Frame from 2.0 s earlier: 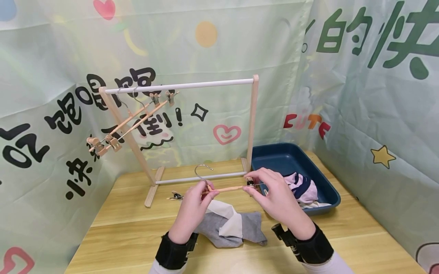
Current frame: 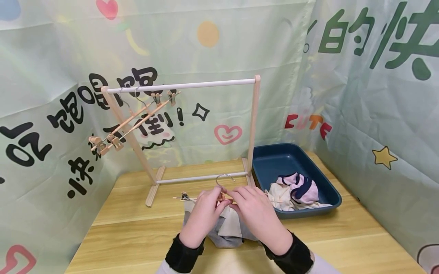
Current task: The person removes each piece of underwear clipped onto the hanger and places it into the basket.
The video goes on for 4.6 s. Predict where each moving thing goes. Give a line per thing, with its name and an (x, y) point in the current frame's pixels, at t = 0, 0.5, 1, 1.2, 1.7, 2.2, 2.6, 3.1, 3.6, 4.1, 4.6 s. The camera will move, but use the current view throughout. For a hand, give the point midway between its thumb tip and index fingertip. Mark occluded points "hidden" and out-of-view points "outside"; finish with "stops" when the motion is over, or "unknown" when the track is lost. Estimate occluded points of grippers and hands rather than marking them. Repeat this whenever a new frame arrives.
wooden clip hanger: (225, 197) (225, 197) (227, 198) (229, 196) (236, 187) (243, 185) (246, 184) (249, 185) stops
gray and white underwear: (229, 227) (229, 227) (229, 227) (227, 226) (224, 217) (225, 214) (226, 214) (227, 217) stops
left hand: (233, 199) (232, 196) (230, 193) (221, 190) (198, 179) (203, 181) (208, 182) (212, 183) (214, 185) stops
right hand: (232, 202) (232, 204) (237, 203) (238, 200) (246, 191) (251, 187) (254, 188) (258, 189) (257, 192) stops

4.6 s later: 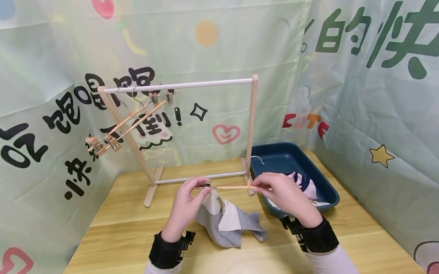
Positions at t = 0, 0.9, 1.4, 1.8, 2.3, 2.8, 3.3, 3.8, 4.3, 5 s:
gray and white underwear: (226, 220) (226, 220) (222, 229) stops

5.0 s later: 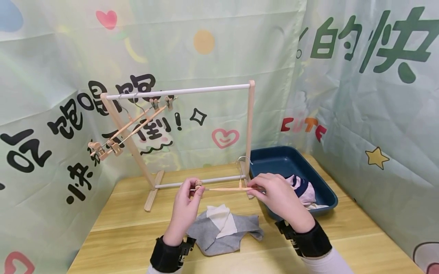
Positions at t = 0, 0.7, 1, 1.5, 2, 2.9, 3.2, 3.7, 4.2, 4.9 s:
wooden clip hanger: (240, 189) (232, 185) (228, 181) (219, 174) (207, 167) (188, 158) (181, 156) (174, 153) (168, 152) (165, 151)
left hand: (206, 187) (198, 185) (192, 184) (183, 181) (170, 179) (152, 177) (145, 178) (138, 179) (133, 180) (130, 180)
right hand: (252, 191) (255, 183) (257, 180) (258, 178) (257, 179) (249, 185) (248, 185) (245, 187) (232, 196) (213, 224)

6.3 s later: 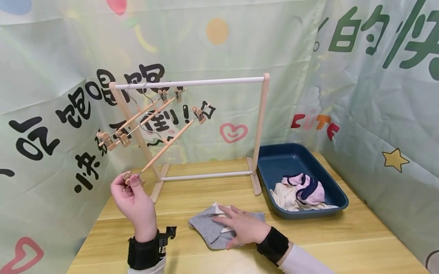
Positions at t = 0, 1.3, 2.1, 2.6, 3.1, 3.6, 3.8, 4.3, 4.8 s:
gray and white underwear: (221, 227) (219, 224) (222, 200) (235, 183) (262, 161) (284, 150) (285, 150) (284, 155) (284, 158)
right hand: (222, 235) (229, 223) (233, 200) (249, 184) (274, 164) (296, 155) (299, 155) (297, 159) (297, 162)

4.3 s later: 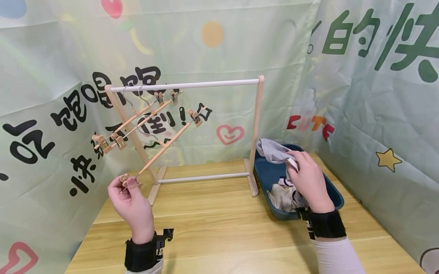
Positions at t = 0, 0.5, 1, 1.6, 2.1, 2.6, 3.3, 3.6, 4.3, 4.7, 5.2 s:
gray and white underwear: (280, 155) (280, 159) (282, 163) (285, 174) (286, 182) (286, 185) (286, 188) (285, 192) (292, 193) stops
right hand: (293, 159) (293, 163) (295, 169) (297, 177) (299, 183) (298, 189) (295, 193) (293, 189) (287, 176) (277, 177) (270, 179)

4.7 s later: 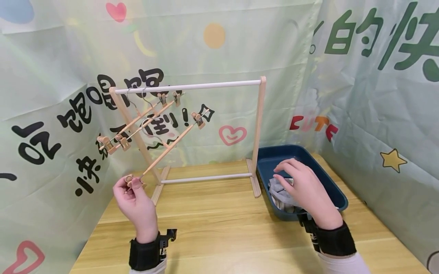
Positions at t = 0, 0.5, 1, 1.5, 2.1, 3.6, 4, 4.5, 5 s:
wooden clip hanger: (169, 148) (169, 148) (168, 148) (168, 148) (169, 148) (170, 147) (171, 146) (168, 140) (163, 134)
left hand: (135, 177) (134, 177) (133, 177) (133, 177) (134, 178) (135, 177) (137, 175) (132, 168) (126, 160)
right hand: (279, 177) (271, 179) (260, 184) (247, 191) (236, 198) (229, 207) stops

